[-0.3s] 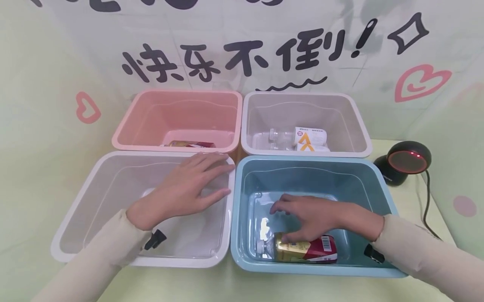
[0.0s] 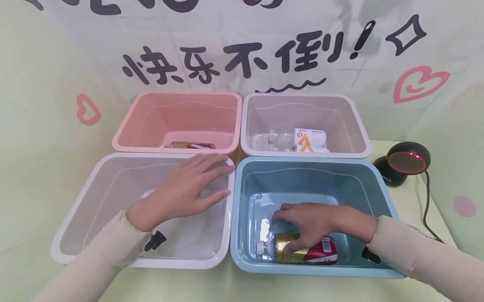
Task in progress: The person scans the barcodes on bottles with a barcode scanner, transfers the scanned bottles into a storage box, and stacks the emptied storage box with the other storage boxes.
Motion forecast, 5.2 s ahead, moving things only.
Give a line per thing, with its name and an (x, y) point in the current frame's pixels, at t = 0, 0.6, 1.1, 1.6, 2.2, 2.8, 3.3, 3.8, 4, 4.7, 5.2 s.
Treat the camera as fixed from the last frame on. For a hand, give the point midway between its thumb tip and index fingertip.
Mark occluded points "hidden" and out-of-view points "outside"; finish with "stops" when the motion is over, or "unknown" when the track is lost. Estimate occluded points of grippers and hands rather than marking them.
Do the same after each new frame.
tea bottle with gold and red label: (300, 248) (299, 248) (300, 247) (298, 239) (299, 224) (308, 211) (321, 201) (350, 180) (364, 175) (398, 172) (412, 173)
right hand: (272, 239) (275, 249) (277, 249) (277, 242) (275, 228) (284, 215) (298, 203) (332, 184) (347, 178) (386, 170) (404, 168)

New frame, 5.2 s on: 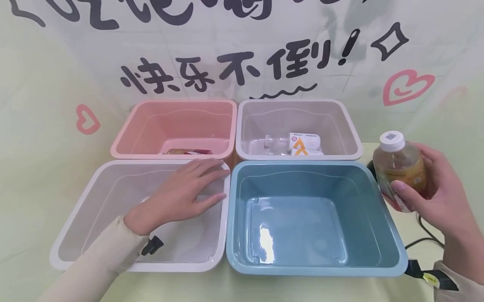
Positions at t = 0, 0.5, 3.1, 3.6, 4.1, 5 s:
right hand: (392, 167) (401, 162) unknown

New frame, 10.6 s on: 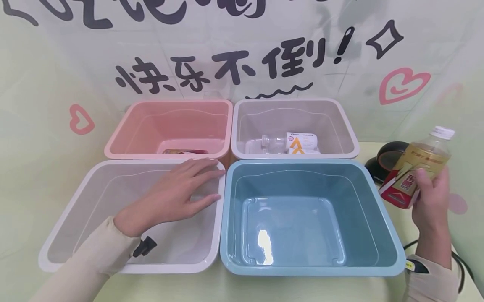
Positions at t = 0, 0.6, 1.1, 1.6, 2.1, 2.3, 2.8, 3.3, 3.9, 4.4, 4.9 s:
tea bottle with gold and red label: hidden (413, 169) (411, 168) (413, 169) (412, 169) (412, 169) (410, 168) (408, 169) (409, 169) (406, 168) (402, 165)

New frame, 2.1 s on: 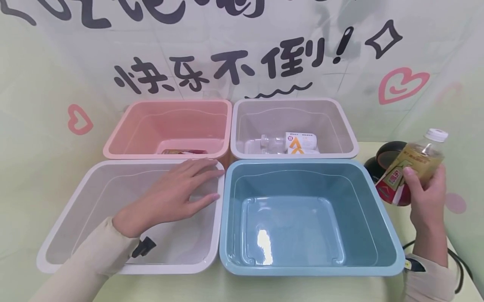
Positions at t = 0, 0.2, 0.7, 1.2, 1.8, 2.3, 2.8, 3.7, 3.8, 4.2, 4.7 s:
tea bottle with gold and red label: (411, 169) (411, 169) (409, 168) (407, 168) (408, 169) (405, 168) (401, 165) (382, 139) (376, 136) (354, 127) (323, 121)
right hand: (406, 161) (406, 160) (402, 161) (400, 162) (402, 162) (399, 161) (396, 158) (376, 126) (370, 123) (344, 116) (311, 114)

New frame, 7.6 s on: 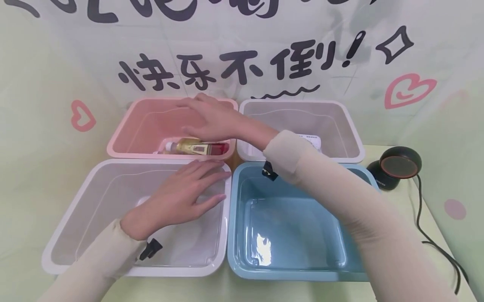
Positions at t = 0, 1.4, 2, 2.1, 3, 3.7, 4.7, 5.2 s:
blue plastic storage box: (312, 221) (312, 221) (312, 221) (312, 221) (312, 221) (312, 221) (321, 224) (326, 225)
right hand: (172, 118) (248, 140) (283, 146) (290, 146) (347, 173) (367, 192) (377, 201) (384, 205)

